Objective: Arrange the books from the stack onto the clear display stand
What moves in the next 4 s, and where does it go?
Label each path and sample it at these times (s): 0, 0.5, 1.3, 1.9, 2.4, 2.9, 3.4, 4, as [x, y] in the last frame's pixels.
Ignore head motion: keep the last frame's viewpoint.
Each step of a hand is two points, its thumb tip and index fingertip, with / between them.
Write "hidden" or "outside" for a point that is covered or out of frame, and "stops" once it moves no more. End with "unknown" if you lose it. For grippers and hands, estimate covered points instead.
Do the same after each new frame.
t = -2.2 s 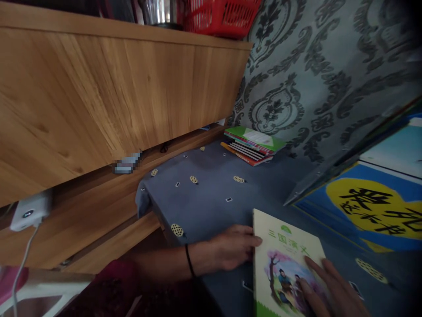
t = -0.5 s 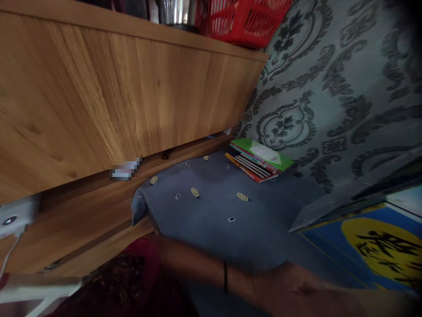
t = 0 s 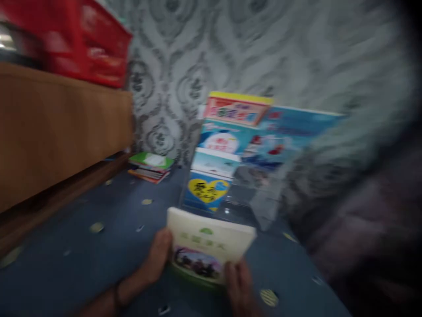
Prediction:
cream and green Three Kingdoms book: hidden [229, 257] [364, 127] [337, 127] [332, 130] [331, 128] [325, 127] [329, 122]

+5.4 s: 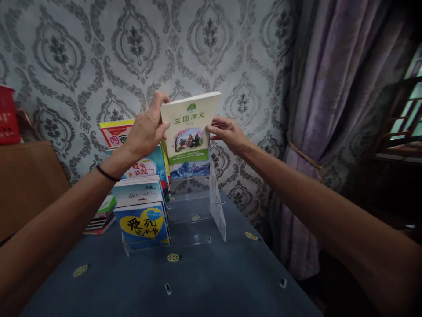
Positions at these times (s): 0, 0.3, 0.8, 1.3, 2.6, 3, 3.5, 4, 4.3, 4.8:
cream and green Three Kingdoms book: [189, 132] [186, 132] [188, 135] [189, 140] [189, 148] stops
left hand: [171, 123]/[172, 107] [167, 124]/[169, 107] [170, 126]/[174, 109] [168, 128]/[174, 110] [161, 108]/[167, 108] [166, 120]/[171, 119] [164, 121]/[167, 121] stops
right hand: [206, 128]/[205, 124] [204, 128]/[202, 123] [206, 131]/[203, 127] [206, 136]/[206, 134] [206, 141]/[210, 136] [206, 151]/[211, 150] [206, 154]/[210, 155] [207, 155]/[210, 156] [207, 155]/[211, 158] [207, 157]/[210, 160]

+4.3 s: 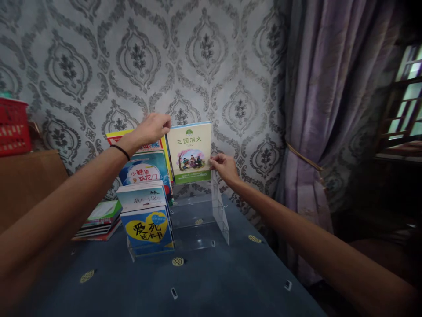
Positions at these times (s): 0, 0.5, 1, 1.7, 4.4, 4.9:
right hand: [207, 160]/[211, 163] [208, 162]/[210, 165] [202, 160]/[207, 157] [202, 161]/[207, 158] [117, 311]/[126, 311] [116, 309]/[124, 311]

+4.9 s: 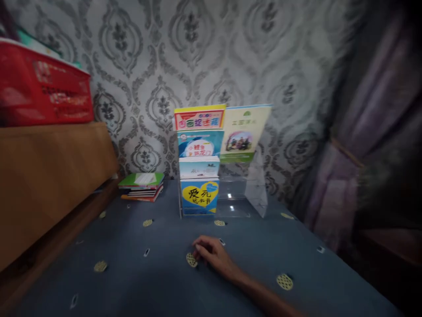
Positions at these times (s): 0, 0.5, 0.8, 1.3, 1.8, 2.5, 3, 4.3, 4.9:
thin bright green picture puzzle book: [142, 180] [142, 180] [142, 180] [141, 180] [141, 181] [137, 184] [136, 229] [162, 275] [160, 280]
right hand: [192, 245]/[191, 249] [190, 244]/[189, 251] [190, 245]/[189, 254] [189, 245]/[189, 256] [189, 249]/[188, 257] [188, 250]/[188, 260] [188, 250]/[188, 255] [165, 291]/[157, 286] outside

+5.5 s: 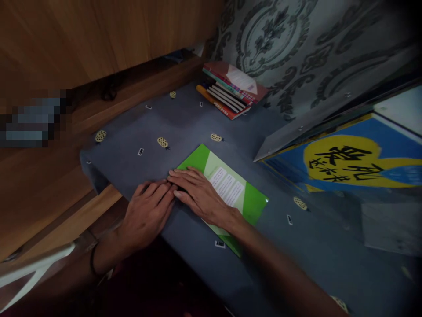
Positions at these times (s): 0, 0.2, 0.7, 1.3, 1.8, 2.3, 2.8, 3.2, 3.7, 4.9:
thin bright green picture puzzle book: [216, 194] [218, 195] [220, 195] [219, 195] [216, 196] [211, 190] [216, 193] [215, 189] [216, 191] [222, 207]
left hand: [171, 198]/[176, 190] [174, 196]/[178, 189] [181, 182]/[179, 178] [192, 161]/[192, 163] [201, 161]/[211, 158] [199, 157]/[210, 154] [226, 174]/[225, 168] [252, 201]/[261, 197] [252, 224]/[261, 213] [245, 273]/[240, 241]
right hand: [171, 193]/[164, 179] [175, 182]/[170, 168] [182, 173]/[178, 160] [191, 165]/[192, 148] [202, 173]/[210, 154] [222, 190]/[232, 172] [251, 205]/[251, 185] [265, 209]/[261, 186] [264, 206]/[258, 185] [228, 241]/[250, 190]

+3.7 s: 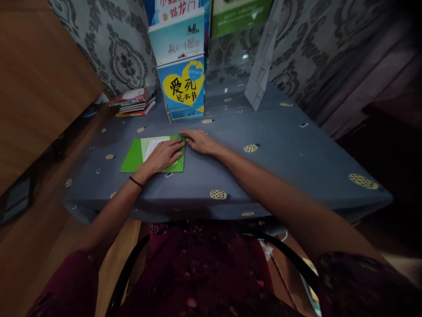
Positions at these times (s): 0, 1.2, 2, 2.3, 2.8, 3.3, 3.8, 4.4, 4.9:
thin bright green picture puzzle book: [154, 154] [153, 155] [154, 154] [154, 154] [153, 155] [156, 130] [168, 136] [177, 155] [178, 156]
left hand: [182, 152]/[186, 144] [182, 172]/[174, 163] [181, 172]/[180, 159] [182, 173]/[181, 158] [168, 171]/[169, 159] [137, 119]/[135, 137] [137, 117]/[146, 129] [155, 143]/[158, 140] [155, 146]/[159, 142]
right hand: [186, 140]/[177, 134] [177, 171]/[172, 139] [180, 157]/[180, 133] [182, 149]/[182, 128] [181, 147]/[176, 140] [179, 136]/[179, 133] [179, 127]/[183, 136] [179, 136]/[185, 142] [148, 148]/[147, 137]

